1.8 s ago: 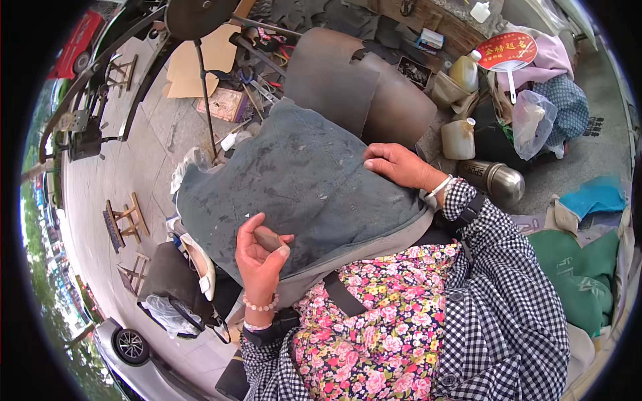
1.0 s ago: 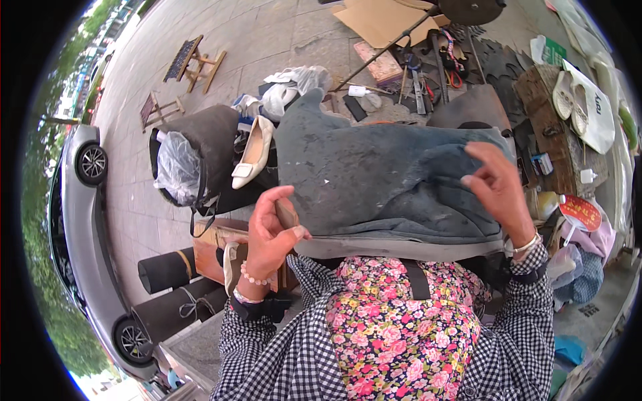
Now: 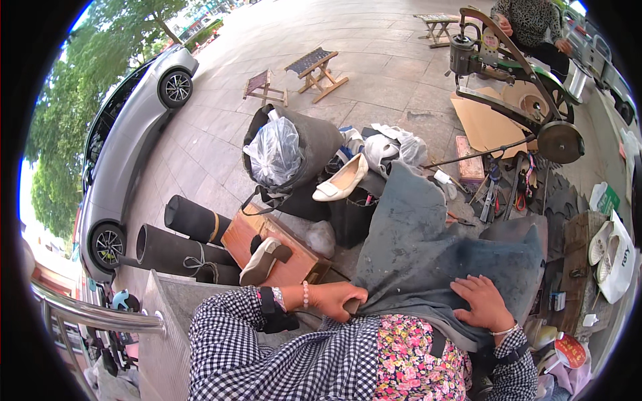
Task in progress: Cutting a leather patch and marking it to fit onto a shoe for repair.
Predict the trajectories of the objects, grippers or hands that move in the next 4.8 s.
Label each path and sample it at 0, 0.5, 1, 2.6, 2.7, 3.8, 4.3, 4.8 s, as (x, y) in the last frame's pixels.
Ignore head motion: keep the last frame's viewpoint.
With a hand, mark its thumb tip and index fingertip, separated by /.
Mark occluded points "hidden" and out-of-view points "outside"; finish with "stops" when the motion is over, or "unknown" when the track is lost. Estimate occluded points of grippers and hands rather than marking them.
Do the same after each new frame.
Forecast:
blue-grey work cloth: (441, 261) (444, 268) (443, 262) (437, 281) stops
small brown heel patch: (352, 305) (408, 200) (447, 276) (426, 254) (426, 255) (474, 220) (407, 218) (383, 204)
large brown leather sheet: (517, 231) (517, 231) (517, 231) (536, 247) (535, 247) (561, 206) (505, 164) (466, 212)
left hand: (346, 315)/(358, 302) (413, 208)/(413, 192) (441, 280)/(456, 269) (427, 267)/(443, 251) (427, 266)/(443, 250) (480, 234)/(492, 210) (415, 208)/(426, 193) (383, 186)/(399, 185)
right hand: (457, 313)/(456, 283) (468, 335)/(465, 315) (481, 329)/(482, 312) (529, 277)/(529, 280) (528, 276)/(529, 280) (516, 258)/(516, 239) (499, 250)/(504, 217) (497, 261)/(493, 231)

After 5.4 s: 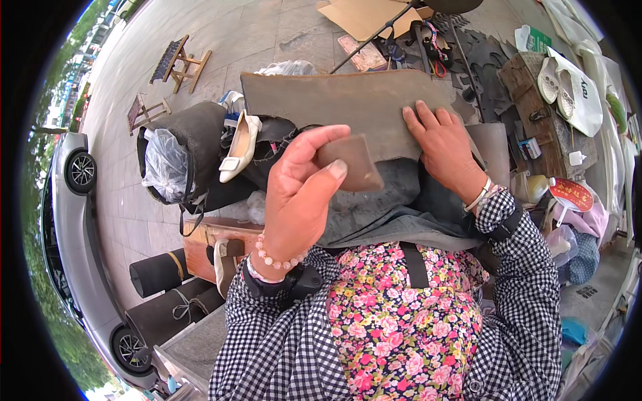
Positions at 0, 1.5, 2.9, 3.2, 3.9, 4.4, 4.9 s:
small brown heel patch: (351, 163) (376, 148) (368, 151) stops
left hand: (343, 164)/(348, 131) (342, 148)/(345, 129) (354, 159)/(353, 162) (355, 161)/(353, 161) stops
right hand: (430, 143)/(410, 109) (389, 158)/(367, 128) (384, 159)/(370, 134) (387, 166)/(370, 136) (389, 165)/(369, 135) (387, 155)/(366, 135) (387, 155)/(367, 136)

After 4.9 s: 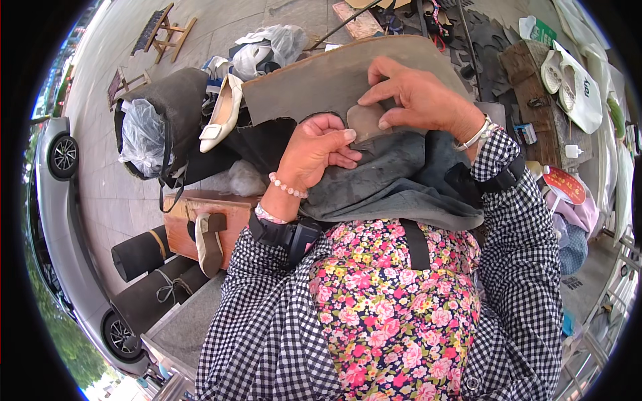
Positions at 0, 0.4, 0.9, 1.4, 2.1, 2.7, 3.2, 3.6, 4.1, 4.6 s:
large brown leather sheet: (349, 80) (348, 82) (347, 82) (347, 83) (348, 85) (347, 84) (353, 81) (342, 81) stops
left hand: (349, 132)/(346, 130) (351, 137)/(349, 129) (354, 133)/(347, 131) (356, 135)/(349, 130) (345, 129)/(348, 128) (353, 140)/(348, 131) (357, 128)/(348, 133) (362, 129)/(352, 132) (335, 133)/(334, 142) (266, 117)/(261, 116)
right hand: (387, 123)/(367, 101) (389, 122)/(368, 101) (392, 133)/(370, 100) (390, 136)/(371, 103) (388, 133)/(367, 102) (386, 136)/(369, 106) (387, 122)/(370, 101) (389, 129)/(371, 104) (398, 134)/(377, 106) (391, 136)/(371, 110)

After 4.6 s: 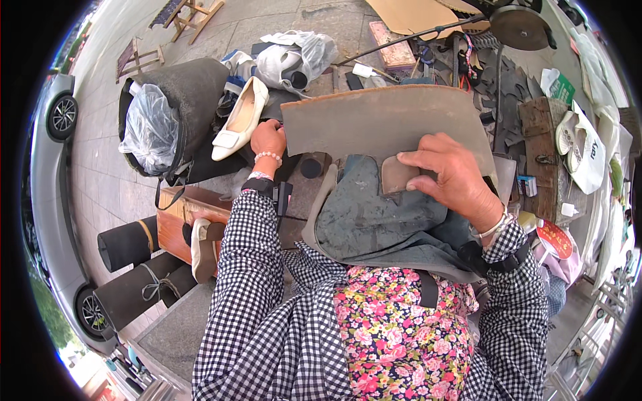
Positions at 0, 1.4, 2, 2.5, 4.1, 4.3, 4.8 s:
small brown heel patch: (399, 174) (428, 150) hidden hidden hidden hidden (408, 165)
large brown leather sheet: (386, 122) (413, 113) (418, 125) stops
pink and white marker pen: hidden (419, 161) (424, 169) (433, 186) (458, 153) (437, 129) (433, 124)
left hand: (284, 128)/(278, 126) (417, 139)/(416, 134) (418, 137)/(421, 136) (434, 145)/(429, 153) (425, 150)/(425, 149) (406, 132)/(411, 133) (392, 124)/(400, 127)
right hand: (419, 186)/(407, 159) (426, 162)/(420, 143) (423, 189)/(422, 185) (427, 205)/(429, 205) (453, 150)/(448, 149) (436, 165)/(435, 156) (423, 187)/(411, 177)

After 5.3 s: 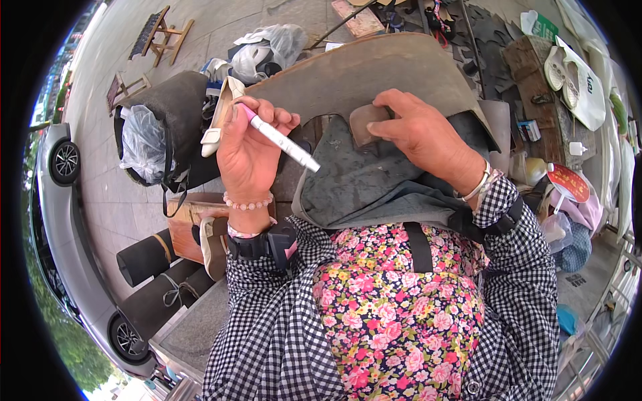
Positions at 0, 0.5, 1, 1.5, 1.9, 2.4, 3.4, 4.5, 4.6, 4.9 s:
small brown heel patch: (368, 124) (371, 123) (368, 123) (367, 124) (372, 124) (371, 124) (366, 123) (378, 133) (379, 132) (369, 123)
large brown leather sheet: (366, 80) (374, 76) (378, 76) (372, 78) (369, 77) (364, 79) (400, 81) stops
pink and white marker pen: (278, 137) (344, 133) (341, 130) (333, 121) (337, 118) (334, 111) (360, 80) (396, 98) (394, 95) (378, 84)
left hand: (237, 107)/(253, 99) (370, 141)/(361, 109) (369, 143)/(358, 112) (359, 132)/(362, 109) (360, 130)/(364, 110) (356, 119)/(358, 110) (364, 71)/(363, 64) (405, 103)/(400, 94) (403, 99)/(398, 90) (387, 84)/(384, 75)
right hand: (397, 133)/(381, 129) (389, 126)/(376, 116) (392, 124)/(375, 109) (387, 136)/(377, 117) (393, 136)/(379, 115) (393, 137)/(378, 116) (378, 169)/(376, 137) (369, 177)/(368, 154) (368, 176)/(368, 150) (367, 172)/(369, 139)

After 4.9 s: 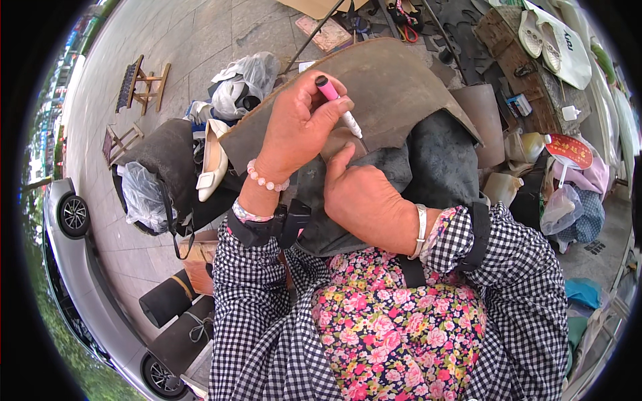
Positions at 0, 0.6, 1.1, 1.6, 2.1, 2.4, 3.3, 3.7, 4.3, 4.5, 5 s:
large brown leather sheet: (363, 95) (358, 95) (355, 96) (348, 98) (337, 101) (332, 102) stops
pink and white marker pen: (339, 106) (335, 101) (316, 100) (302, 120) (292, 146) (294, 163) (314, 193) (322, 207) (330, 190) (319, 192) (282, 194)
left hand: (348, 104)/(344, 95) (343, 95)/(339, 88) (322, 92)/(316, 87) (305, 117)/(299, 109) (294, 146)/(287, 137) (301, 163)/(290, 155) (329, 197)/(315, 191) (336, 210)/(325, 205) (339, 196)/(329, 186) (329, 196)/(317, 187) (287, 194)/(273, 187)
right hand: (351, 193)/(346, 161) (356, 189)/(347, 155) (358, 189)/(349, 155) (361, 186)/(352, 155) (366, 175)/(360, 154) (372, 172)/(365, 163) (366, 152)/(364, 149) (365, 149)/(368, 150) (362, 144)/(361, 149) stops

